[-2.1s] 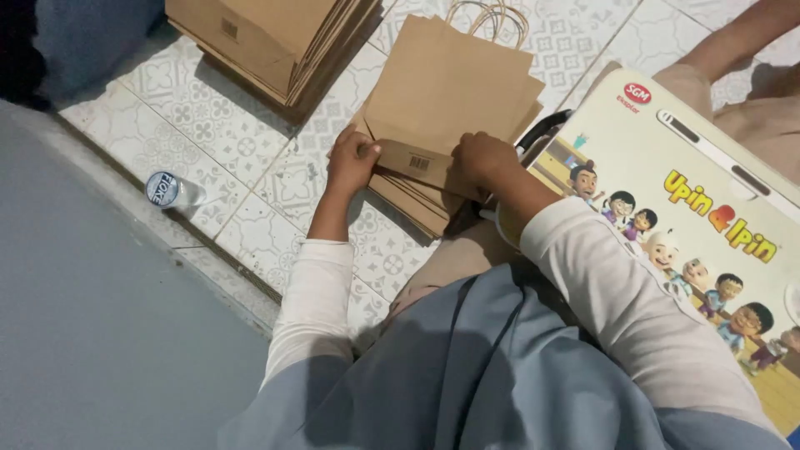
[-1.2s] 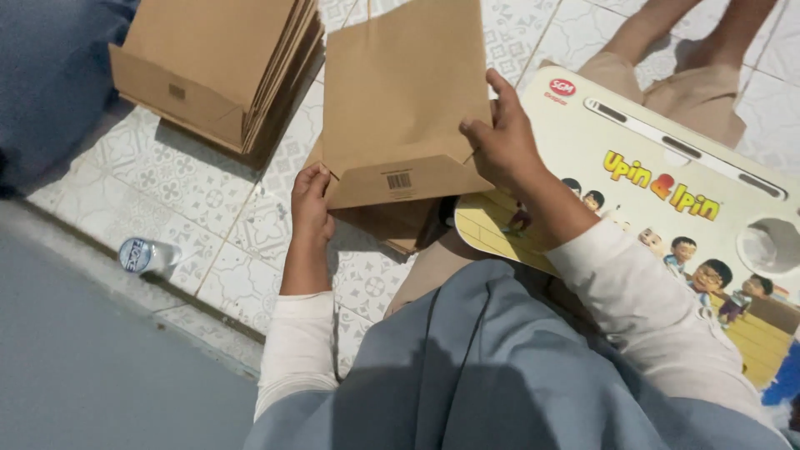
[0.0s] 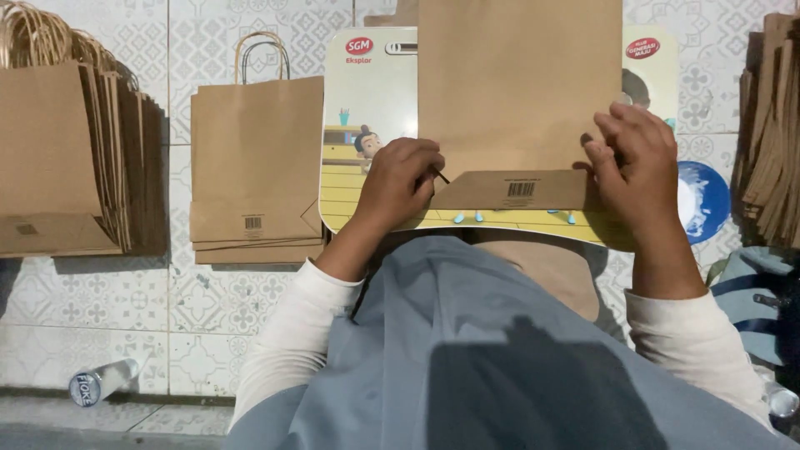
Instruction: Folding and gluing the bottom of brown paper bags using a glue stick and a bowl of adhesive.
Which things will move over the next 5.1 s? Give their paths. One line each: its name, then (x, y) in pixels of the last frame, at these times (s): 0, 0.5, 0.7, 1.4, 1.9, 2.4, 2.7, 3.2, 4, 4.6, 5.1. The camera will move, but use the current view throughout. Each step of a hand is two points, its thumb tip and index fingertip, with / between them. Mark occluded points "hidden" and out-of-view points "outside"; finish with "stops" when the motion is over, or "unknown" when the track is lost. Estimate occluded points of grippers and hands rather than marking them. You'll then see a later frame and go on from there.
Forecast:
brown paper bag: (520, 90) (518, 105) (516, 108) (512, 111) (518, 107) (526, 110) (517, 104) (490, 108) (456, 104) stops
blue bowl of glue: (698, 201) (698, 201) (698, 201) (698, 201) (698, 201) (698, 201) (698, 201) (684, 195) (780, 93) (651, 77) (654, 73)
thin glue applicator stick: hidden hidden hidden hidden hidden hidden hidden (664, 222) outside (696, 106) (696, 103)
left hand: (430, 175)/(436, 165) (429, 176)/(431, 180) (431, 179)/(431, 181) (437, 183)/(441, 183) (445, 183)/(444, 170) (458, 150)/(458, 151) (467, 178)/(457, 143) (441, 179)/(432, 143) (416, 181)/(405, 150) stops
right hand: (592, 147)/(598, 119) (528, 231)/(527, 215) (511, 255)/(512, 238) (499, 218)/(512, 169) (506, 237)/(495, 224) (514, 260)/(503, 243) (793, 213)/outside (671, 235)/(672, 228) (785, 167)/(789, 117) (701, 125)/(702, 83) (699, 121)/(711, 78)

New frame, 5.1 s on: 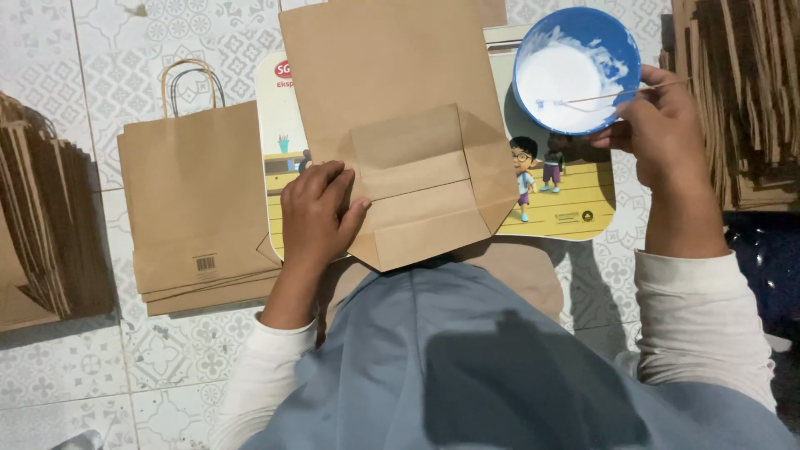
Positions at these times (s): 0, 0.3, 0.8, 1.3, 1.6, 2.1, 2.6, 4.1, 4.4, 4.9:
thin glue applicator stick: (620, 94) (616, 98) (607, 97) (583, 94) (585, 90) (585, 82) (582, 73) (449, 154) (407, 168) (390, 180)
left hand: (366, 201)/(351, 174) (365, 201)/(350, 174) (366, 203)/(352, 177) (367, 202)/(346, 169) (369, 202)/(344, 166) (368, 204)/(343, 165) (368, 204)/(345, 166) (367, 213)/(326, 169) (365, 218)/(327, 174) (365, 216)/(317, 173)
right hand: (625, 110)/(629, 69) (634, 94)/(648, 72) (623, 100)/(622, 97) (606, 90)/(609, 88) (622, 76)/(631, 86) (631, 60)/(637, 68) (626, 59)/(638, 58) (480, 159)/(495, 158) (424, 170)/(430, 164) (394, 182)/(400, 179)

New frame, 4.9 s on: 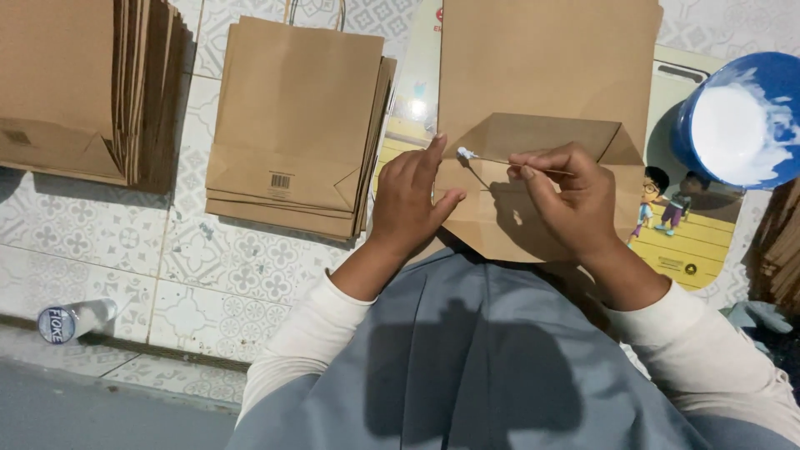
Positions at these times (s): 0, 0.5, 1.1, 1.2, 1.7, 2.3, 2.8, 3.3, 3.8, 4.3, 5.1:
thin glue applicator stick: (518, 165) (517, 154) (496, 171) (496, 174) (509, 153) (518, 155) (526, 145) (491, 180) (493, 176) (521, 147) (520, 139)
right hand: (522, 169)/(532, 167) (529, 161)/(536, 161) (503, 177)/(508, 177) (499, 180)/(505, 178) (521, 151)/(528, 151) (537, 154)/(546, 152) (535, 143)/(547, 146) (489, 187)/(505, 201) (488, 184)/(508, 195) (519, 154)/(539, 167) (527, 143)/(535, 155)

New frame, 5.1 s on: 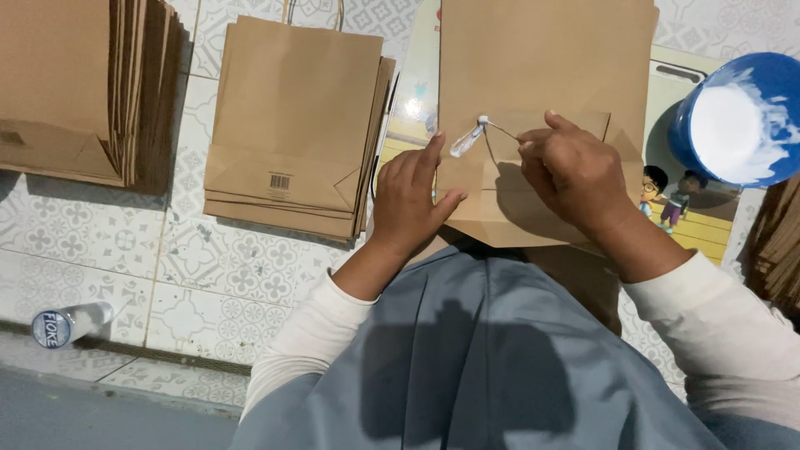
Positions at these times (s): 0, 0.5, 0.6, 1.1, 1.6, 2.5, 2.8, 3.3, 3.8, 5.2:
thin glue applicator stick: (515, 138) (506, 150) (498, 158) (483, 170) (489, 169) (517, 163) (520, 155) (524, 130) (636, 132) (631, 173)
left hand: (464, 192)/(441, 133) (465, 190)/(442, 133) (464, 191)/(440, 131) (464, 190)/(441, 131) (466, 191)/(440, 132) (465, 191)/(439, 132) (464, 192)/(439, 132) (463, 192)/(439, 132) (459, 196)/(440, 134) (543, 210)/(564, 190)
right hand: (522, 141)/(530, 153) (510, 149)/(524, 165) (503, 164)/(523, 182) (489, 170)/(514, 191) (499, 171)/(515, 185) (533, 163)/(545, 177) (539, 154)/(546, 168) (536, 130)/(544, 140) (668, 145)/(697, 150) (641, 182)/(655, 197)

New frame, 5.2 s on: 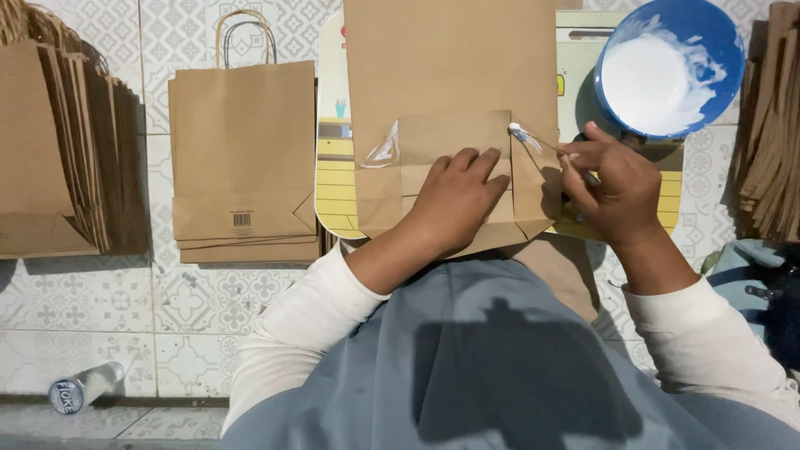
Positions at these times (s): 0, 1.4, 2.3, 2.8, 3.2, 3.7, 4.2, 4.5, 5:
thin glue applicator stick: (552, 149) (577, 167) (580, 157) (570, 144) (571, 144) (603, 174) (595, 163) (593, 165) (585, 158)
right hand: (566, 155)/(579, 169) (590, 175)/(602, 183) (598, 166)/(606, 169) (590, 155)/(597, 161) (592, 154)/(596, 157) (626, 182)/(631, 184) (613, 174)/(618, 178) (612, 173)/(617, 175) (610, 165)/(614, 168)

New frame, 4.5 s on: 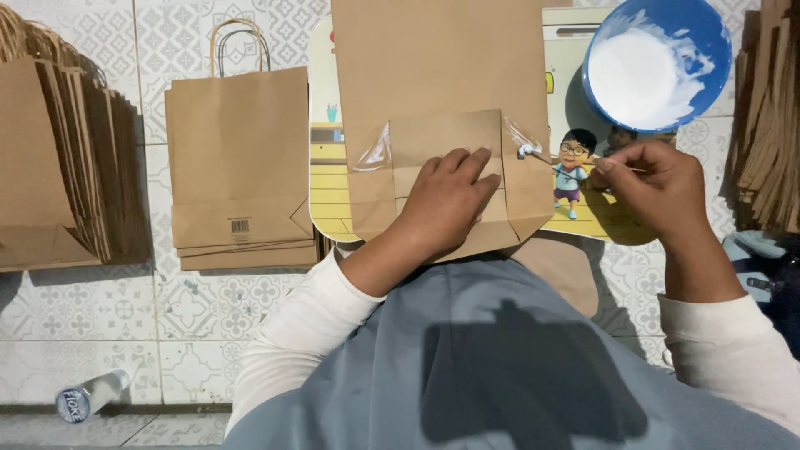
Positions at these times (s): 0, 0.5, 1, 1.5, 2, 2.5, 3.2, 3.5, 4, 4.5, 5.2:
thin glue applicator stick: (585, 159) (576, 152) (585, 159) (570, 162) (596, 158) (569, 157) (565, 154) (562, 154) (598, 163) (564, 140) (698, 106)
right hand: (604, 167)/(609, 168) (602, 158)/(605, 161) (608, 163)/(612, 164) (589, 164)/(594, 167) (624, 161)/(625, 166) (591, 160)/(595, 163) (588, 158)/(592, 160) (581, 160)/(587, 164) (622, 170)/(627, 171) (586, 147)/(591, 155) (728, 128)/(738, 136)

